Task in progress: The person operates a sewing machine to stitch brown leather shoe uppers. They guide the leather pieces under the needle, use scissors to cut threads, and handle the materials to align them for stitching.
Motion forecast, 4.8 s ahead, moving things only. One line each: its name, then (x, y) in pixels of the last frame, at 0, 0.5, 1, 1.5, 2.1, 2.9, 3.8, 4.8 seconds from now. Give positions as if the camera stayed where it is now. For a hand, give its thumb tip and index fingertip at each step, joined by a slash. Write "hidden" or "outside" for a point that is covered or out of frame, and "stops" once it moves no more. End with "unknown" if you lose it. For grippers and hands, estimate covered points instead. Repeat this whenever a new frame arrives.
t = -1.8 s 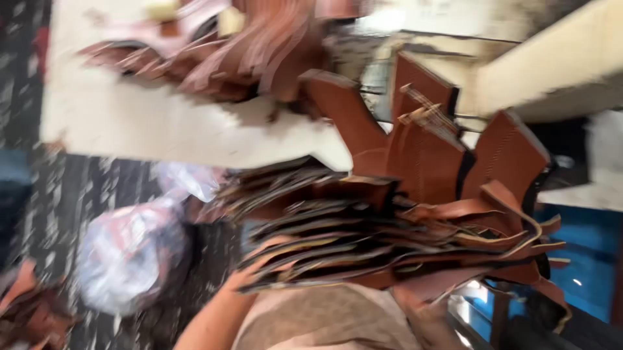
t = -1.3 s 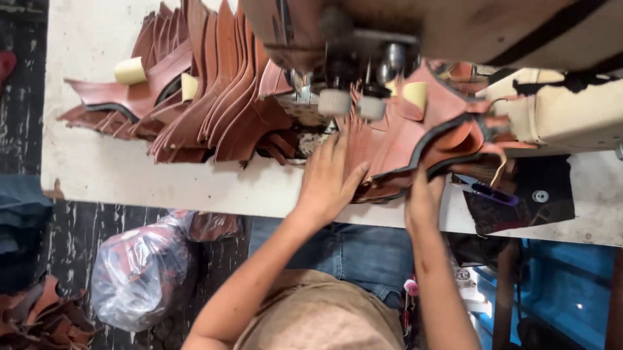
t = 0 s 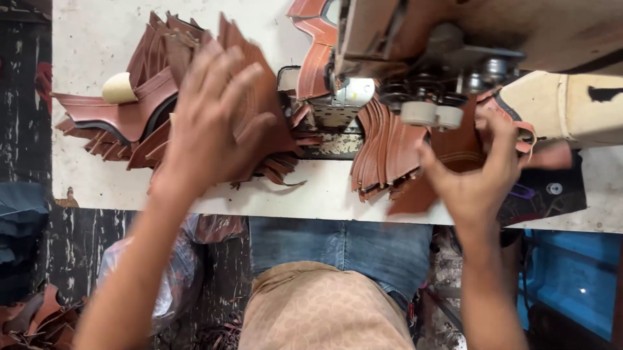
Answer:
large fanned stack of leather uppers: (185, 107) (201, 106) stops
brown leather upper with cream tab: (453, 160) (339, 153) (339, 139) (335, 110) (332, 95) (327, 55) (299, 79) (306, 60)
left hand: (272, 118)/(258, 67) (325, 114)/(316, 72) (328, 88)/(323, 44) (327, 140)/(329, 122) (314, 92)/(315, 77) (325, 17)/(326, 6) (307, 86)/(301, 79) (328, 89)/(307, 47)
right hand: (413, 143)/(468, 116) (359, 115)/(358, 93) (355, 102)/(351, 86) (359, 100)/(356, 85) (357, 102)/(354, 91) (351, 103)/(343, 101) (383, 95)/(379, 96) (362, 97)/(355, 89)

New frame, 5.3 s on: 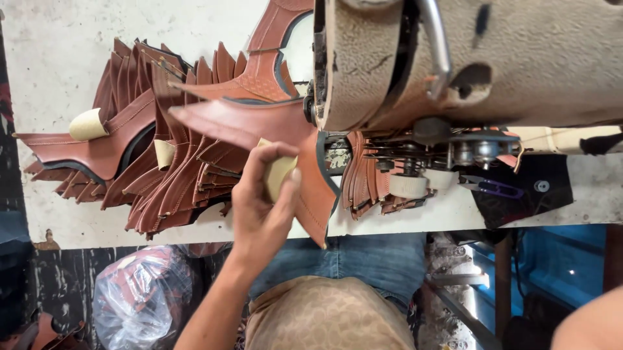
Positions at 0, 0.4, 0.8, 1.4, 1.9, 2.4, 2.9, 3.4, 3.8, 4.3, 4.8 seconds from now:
brown leather upper with cream tab: (287, 146) (300, 190) (294, 183) stops
purple thread snips: (494, 187) (494, 187) (470, 201) (314, 249) (211, 180) (223, 153) (201, 156) (176, 158) (196, 156) (236, 181) (341, 247)
small metal bobbin cover plate: hidden (300, 121) (300, 121) (300, 121) (300, 121) (304, 123) (355, 226) (434, 191) stops
empty metal bobbin: hidden hidden hidden hidden hidden hidden (276, 135) (276, 135) (279, 139) (302, 191) hidden
left hand: (295, 173)/(292, 154) (300, 253)/(305, 228) (294, 108)/(305, 90) (325, 229)/(323, 220) (249, 148)/(259, 162) (272, 127)/(270, 148) (271, 204)/(270, 197) (249, 148)/(264, 138) (265, 153)/(263, 148) (279, 179)/(277, 169) (341, 231)/(342, 220)

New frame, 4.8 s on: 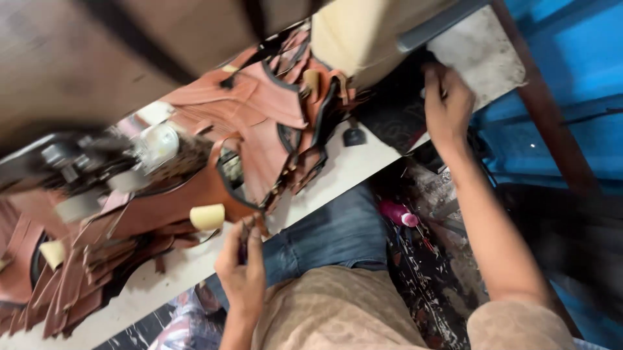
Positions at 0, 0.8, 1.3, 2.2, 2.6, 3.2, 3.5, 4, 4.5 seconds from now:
purple thread snips: (243, 248) (304, 239) (315, 236) (327, 228) (271, 265) (178, 275) (179, 259) (168, 250) (172, 245)
metal bobbin with brown thread: hidden hidden hidden hidden (278, 229) (213, 230) (209, 229) (191, 226) (207, 231)
left hand: (254, 230)/(250, 220) (313, 233)/(314, 218) (326, 232)/(326, 221) (337, 231)/(337, 214) (284, 247)/(272, 233) (202, 248)/(179, 233) (201, 240)/(182, 227) (190, 233)/(174, 221) (199, 241)/(199, 230)
right hand: (430, 70)/(424, 74) (440, 4)/(435, 3) (451, 1)/(442, 2) (393, 165)/(382, 176) (291, 217)/(272, 215) (240, 221)/(237, 216) (233, 219)/(234, 219) (207, 188)/(211, 206) (216, 197)/(211, 196)

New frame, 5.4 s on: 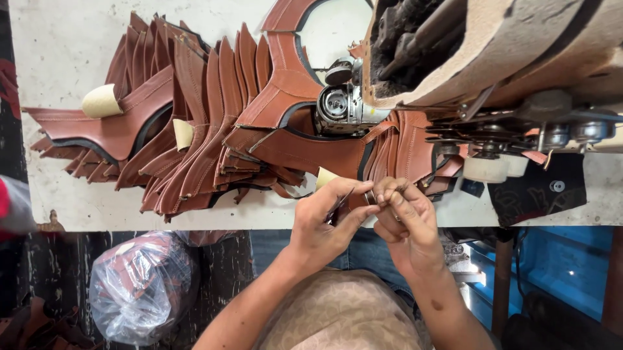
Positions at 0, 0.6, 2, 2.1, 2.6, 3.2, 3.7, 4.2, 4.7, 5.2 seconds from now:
purple thread snips: (337, 208) (311, 202) (338, 225) (334, 219) (320, 203) (322, 208) (335, 205) (340, 215) (304, 203) (230, 193)
empty metal bobbin: hidden hidden (399, 213) (399, 214) (390, 205) (378, 193) (390, 213) hidden hidden hidden
metal bobbin with brown thread: (371, 197) (342, 188) (354, 186) (355, 191) (355, 201) (356, 197) (361, 194) (354, 190) (338, 196) (264, 182)
left hand: (372, 208)/(366, 184) (347, 200)/(342, 177) (343, 207)/(353, 178) (347, 204)/(350, 178) (358, 213)/(351, 188) (359, 203)/(352, 189) (357, 205)/(356, 186) (339, 205)/(347, 179) (336, 206)/(332, 186) (266, 192)/(260, 173)
right hand: (396, 196)/(387, 195) (527, 171)/(505, 194) (360, 200)/(363, 187) (362, 201)/(365, 192) (373, 204)/(367, 199) (389, 177)/(381, 180) (393, 193)/(378, 167) (364, 199)/(366, 187) (389, 189)/(381, 187) (603, 200)/(586, 209)

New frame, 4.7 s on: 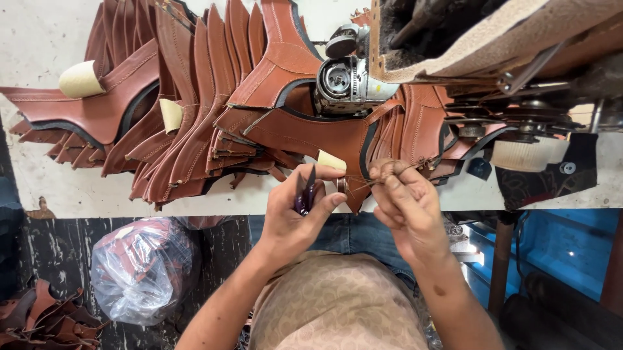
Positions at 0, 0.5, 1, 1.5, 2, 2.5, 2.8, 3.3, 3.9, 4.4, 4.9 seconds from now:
purple thread snips: (305, 192) (226, 183) (292, 195) (309, 199) (251, 150) (235, 117) (130, 98) (248, 163) (300, 193) (212, 133) (321, 135)
metal bobbin with brown thread: (342, 185) (262, 170) (329, 181) (340, 181) (283, 159) (292, 97) (195, 87) (296, 164) (349, 191) (268, 124) (333, 87)
left hand: (339, 195)/(335, 174) (264, 181)/(257, 160) (330, 193)/(323, 168) (333, 194)/(327, 174) (288, 167)/(287, 157) (279, 102)/(266, 102) (197, 95)/(189, 90) (303, 173)/(296, 155) (344, 201)/(337, 184) (260, 134)/(254, 129) (336, 118)/(336, 80)
right hand: (395, 177)/(387, 175) (620, 188)/(601, 197) (339, 199)/(332, 167) (353, 184)/(344, 164) (412, 169)/(421, 195) (477, 186)/(479, 201) (513, 187)/(513, 211) (372, 210)/(360, 211) (350, 221)/(341, 217) (478, 184)/(479, 200) (411, 183)/(403, 194)

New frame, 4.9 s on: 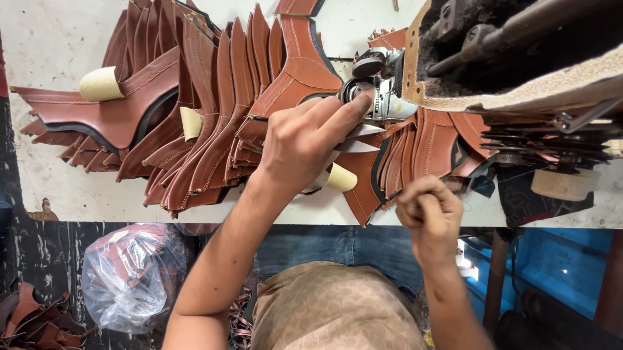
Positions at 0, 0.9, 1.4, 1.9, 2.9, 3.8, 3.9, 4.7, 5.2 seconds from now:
purple thread snips: (346, 139) (356, 25) hidden hidden (397, 308) (370, 225) (373, 226) (376, 233) (391, 223)
left hand: (360, 122)/(366, 86) (368, 51)/(373, 48) (340, 221)/(353, 207) (392, 223)/(401, 208) (431, 319)/(402, 327) (388, 221)/(379, 241) (392, 223)/(384, 242) (397, 233)/(393, 243) (412, 224)/(405, 236)
right hand: (424, 191)/(416, 201) (363, 176)/(344, 156) (365, 164)/(352, 148) (370, 281)/(359, 278) outside outside (622, 123)/(619, 108) (612, 141)/(615, 128) unknown

